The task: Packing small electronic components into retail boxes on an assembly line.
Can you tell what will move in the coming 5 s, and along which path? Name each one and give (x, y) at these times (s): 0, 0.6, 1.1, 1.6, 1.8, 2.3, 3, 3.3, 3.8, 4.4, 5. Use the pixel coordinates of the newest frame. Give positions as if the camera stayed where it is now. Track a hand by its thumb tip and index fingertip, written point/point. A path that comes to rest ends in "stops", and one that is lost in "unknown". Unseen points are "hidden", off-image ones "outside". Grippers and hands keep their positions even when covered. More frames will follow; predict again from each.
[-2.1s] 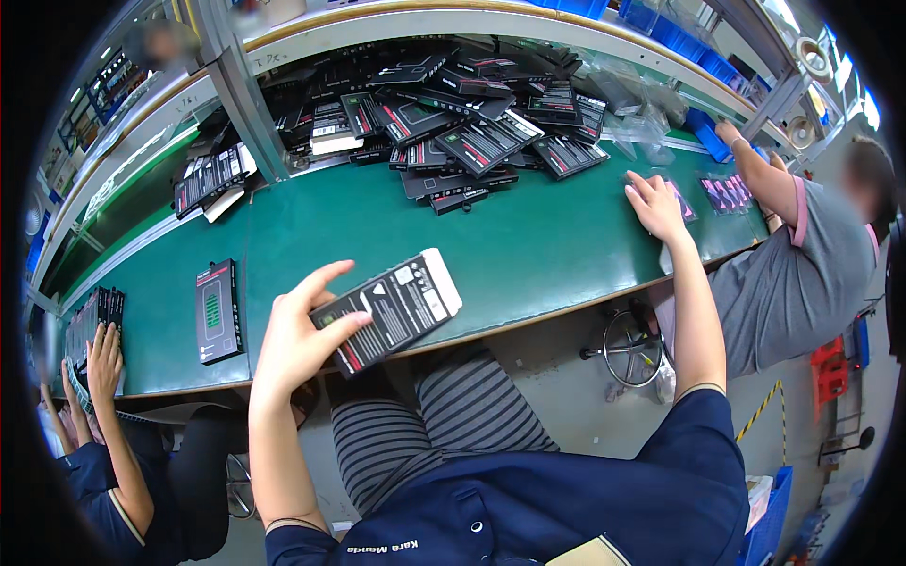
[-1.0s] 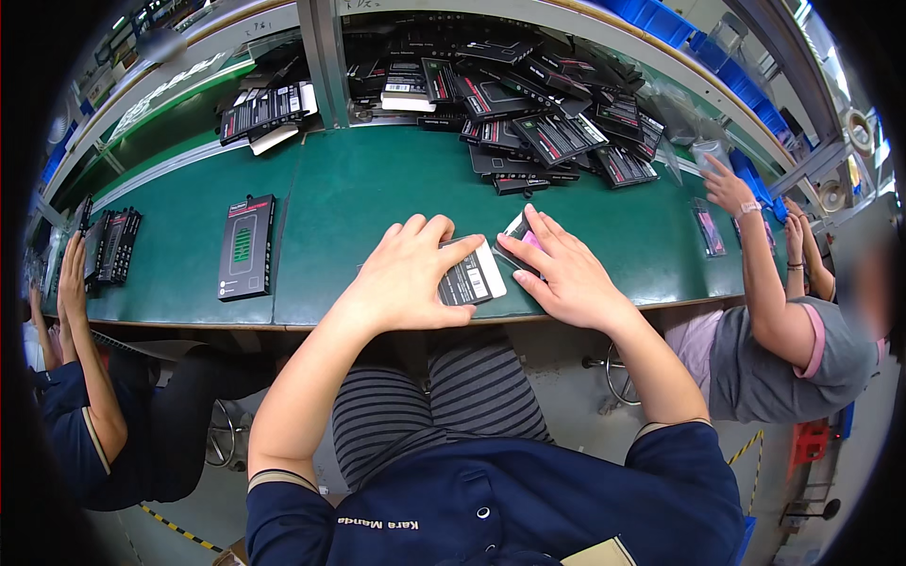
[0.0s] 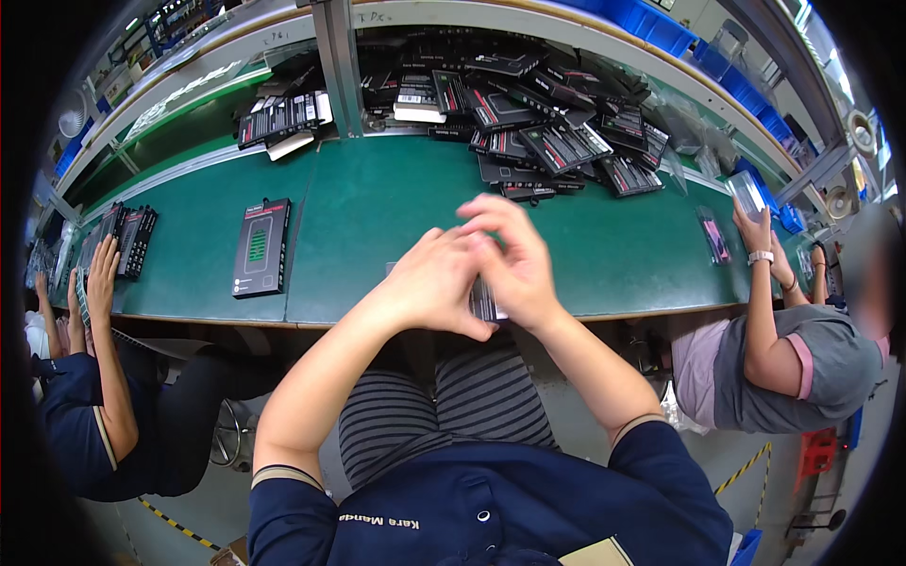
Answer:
black battery retail box: (460, 290) (462, 251) (445, 257) (262, 247) stops
black battery retail box: (566, 147) (566, 147) (566, 147) (566, 147) (584, 139) (539, 257) (496, 304) (482, 284) (470, 282) (496, 240) (470, 266)
clear blister tray with pink component: (713, 238) (713, 238) (713, 238) (713, 238) (713, 238) (713, 238) (706, 239) (624, 259) (542, 284) hidden hidden
left hand: (482, 320)/(485, 250) (458, 219)/(432, 197) (403, 220)/(404, 194) (340, 237)/(317, 202) (451, 255)/(439, 214) (496, 318)/(513, 258) (468, 346)/(481, 284) (484, 326)/(474, 263) (486, 320)/(474, 248) (527, 284)/(480, 193) (451, 232)/(429, 208)
right hand: (486, 238)/(486, 215) (495, 230)/(497, 215) (448, 304)/(480, 299) (554, 197)/(552, 187) (570, 201)/(575, 188) (657, 222)/(667, 211) (683, 225)/(687, 208) (619, 270)/(619, 238) (527, 330)/(521, 282) (545, 233)/(519, 191) (496, 254)/(505, 232)

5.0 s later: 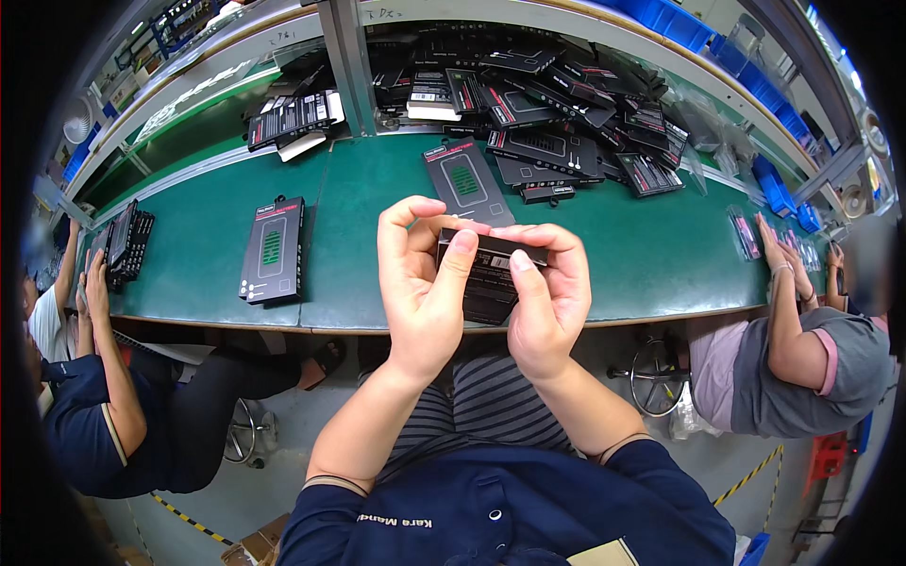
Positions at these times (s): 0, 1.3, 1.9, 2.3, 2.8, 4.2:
black battery retail box: (488, 276) (267, 253) (267, 253) (267, 253) (267, 253) hidden
black battery retail box: (467, 185) (450, 269) (466, 276) (486, 280) (486, 275) (264, 249)
clear blister tray with pink component: (745, 235) (745, 235) (677, 225) (576, 269) hidden hidden
left hand: (467, 238)/(444, 213) (399, 325)/(411, 255) (480, 309)/(475, 241) (502, 318)/(497, 248) (515, 311)/(506, 227) (242, 254)/(231, 229)
right hand: (514, 260)/(524, 237) (498, 312)/(485, 284) (653, 223)/(661, 196) (570, 294)/(571, 253) (548, 238)/(546, 188) (562, 106)/(529, 69)

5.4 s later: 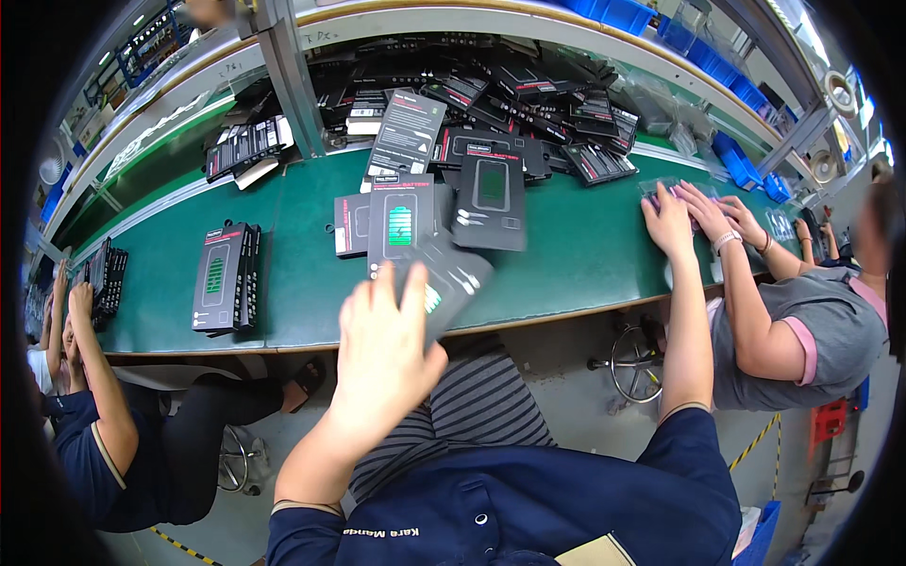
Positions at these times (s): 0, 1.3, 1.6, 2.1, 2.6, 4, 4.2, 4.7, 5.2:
black battery retail box: (436, 287) (490, 292) (509, 306) (442, 277) (450, 275) (211, 282) stops
black battery retail box: (401, 226) (401, 226) (401, 226) (401, 226) (401, 226) (462, 302) (465, 317) (429, 313) (453, 308)
black battery retail box: (490, 197) (490, 197) (490, 197) (490, 197) (490, 197) (564, 224) (484, 142) stops
clear blister tray with pink component: (660, 202) (566, 287) hidden hidden hidden hidden hidden hidden hidden
clear blister tray with pink component: (659, 201) (659, 201) (659, 201) (659, 201) (659, 201) (659, 201) (659, 201) (657, 205) (609, 239)
left hand: (429, 343)/(420, 270) (501, 333)/(501, 262) (508, 342)/(515, 272) (451, 250)/(408, 236) (450, 258)/(427, 250) (448, 340)/(483, 309) (455, 341)/(476, 313) (426, 306)/(438, 276) (469, 345)/(460, 269)
right hand: (642, 202)/(653, 186) (563, 335)/(555, 284) (520, 308)/(520, 276) (483, 265)/(466, 248) (472, 277)/(501, 249) (592, 269)/(597, 212) (581, 167)/(585, 142) (645, 202)/(646, 186) (600, 244)/(599, 212)

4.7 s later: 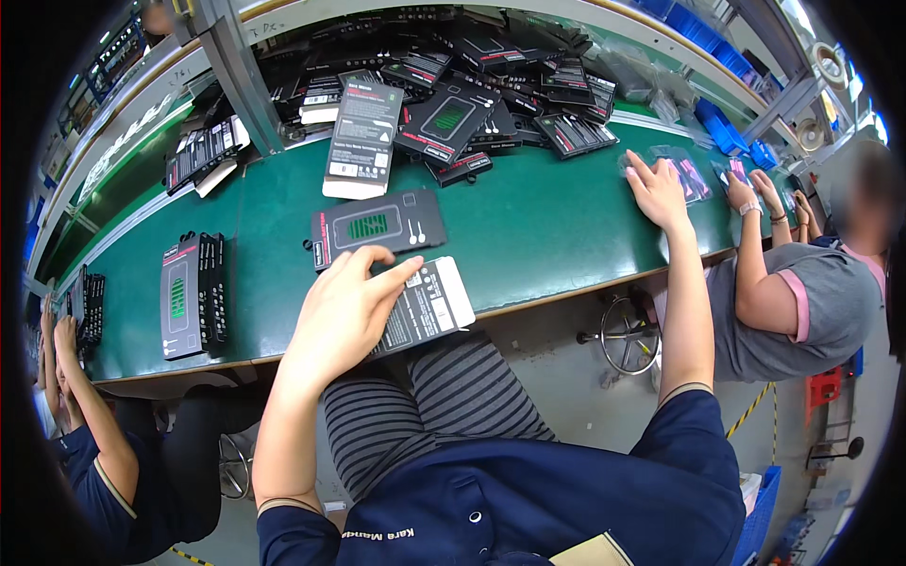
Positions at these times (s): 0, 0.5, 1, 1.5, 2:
black battery retail box: (403, 307) (430, 300) (428, 288) (434, 278) (400, 269)
clear blister tray with pink component: (644, 177) (595, 214) (510, 258) hidden hidden
left hand: (402, 298)/(412, 265) (450, 337)/(436, 256) (455, 324)/(432, 247) (462, 316)/(430, 229) (383, 230)/(347, 207)
right hand: (631, 174)/(632, 158) (586, 220)/(583, 186) (514, 280)/(496, 235) (485, 234)/(471, 176) (435, 238)/(433, 218)

